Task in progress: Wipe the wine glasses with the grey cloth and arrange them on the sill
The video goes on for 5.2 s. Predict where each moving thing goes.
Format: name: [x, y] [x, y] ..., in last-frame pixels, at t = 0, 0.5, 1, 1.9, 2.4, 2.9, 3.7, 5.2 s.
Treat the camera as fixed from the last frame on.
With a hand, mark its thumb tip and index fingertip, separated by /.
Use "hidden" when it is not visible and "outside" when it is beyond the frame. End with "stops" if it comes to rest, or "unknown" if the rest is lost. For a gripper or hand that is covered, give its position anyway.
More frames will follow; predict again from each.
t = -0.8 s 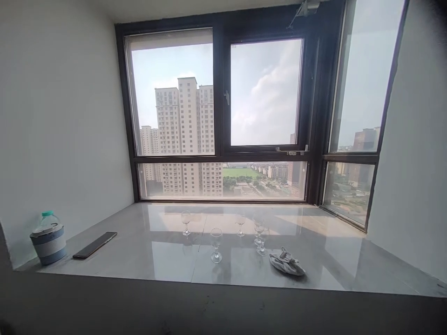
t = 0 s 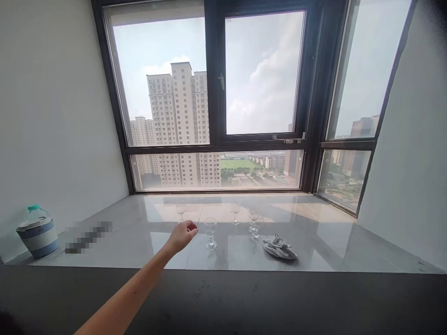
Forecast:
grey cloth: [279, 248] [275, 246] [275, 253] [234, 229] [206, 231] [204, 230] [210, 231] [223, 231]
clear wine glass: [210, 233] [210, 234] [210, 237] [214, 242] hidden hidden hidden [208, 242]
left hand: [197, 229]/[197, 231] [212, 244]/[209, 239] [212, 244]/[211, 246] [215, 251]/[215, 253] [213, 255]/[214, 256] [213, 254]/[215, 255] [210, 254]/[214, 255] [211, 247]/[213, 247]

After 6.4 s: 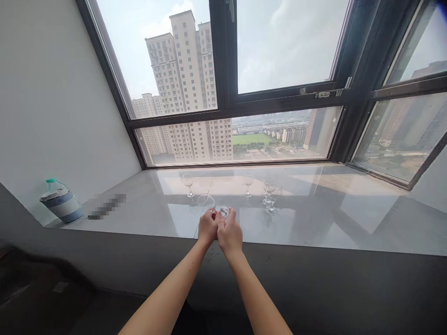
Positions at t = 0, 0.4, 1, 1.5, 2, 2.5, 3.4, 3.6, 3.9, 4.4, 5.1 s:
grey cloth: [223, 214] [225, 221] [296, 221] [329, 219] stops
clear wine glass: [207, 209] [207, 209] [213, 208] [213, 210] [221, 209] [238, 201] [250, 188] stops
left hand: [219, 212]/[219, 215] [218, 211]/[218, 216] [219, 214]/[220, 213] [220, 215]/[219, 213] [223, 217]/[222, 220] [241, 210]/[239, 213] [253, 198]/[251, 199] stops
right hand: [224, 216]/[230, 208] [230, 224]/[230, 211] [304, 215]/[302, 202] [308, 218]/[316, 209] [314, 219]/[318, 209] stops

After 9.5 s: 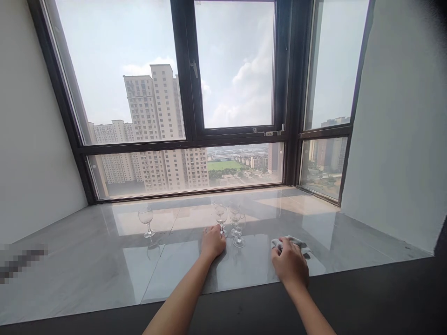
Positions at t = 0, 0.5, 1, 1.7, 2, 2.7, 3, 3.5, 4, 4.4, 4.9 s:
clear wine glass: [147, 221] [147, 221] [147, 221] [147, 221] [147, 221] [147, 221] [147, 221] [144, 221] [154, 225] [164, 228] [223, 238]
left hand: [222, 234]/[222, 233] [224, 233]/[225, 232] [223, 233]/[225, 233] [223, 232]/[225, 233] [224, 233]/[224, 231] [219, 231]/[221, 226] [184, 230]/[186, 229] [158, 229]/[156, 231] unknown

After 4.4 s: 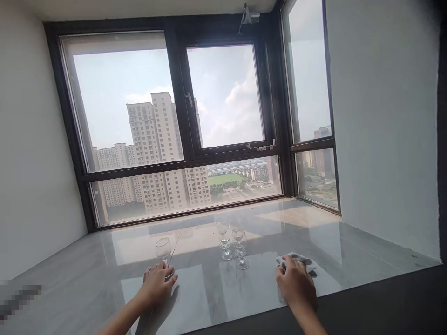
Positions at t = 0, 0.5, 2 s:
clear wine glass: [164, 254] [222, 260] [217, 264]
left hand: [174, 276]/[174, 271] [238, 299]/[234, 280] [230, 297]/[230, 286]
right hand: [283, 267]/[282, 260] [283, 267]/[282, 259] [285, 265]/[290, 255]

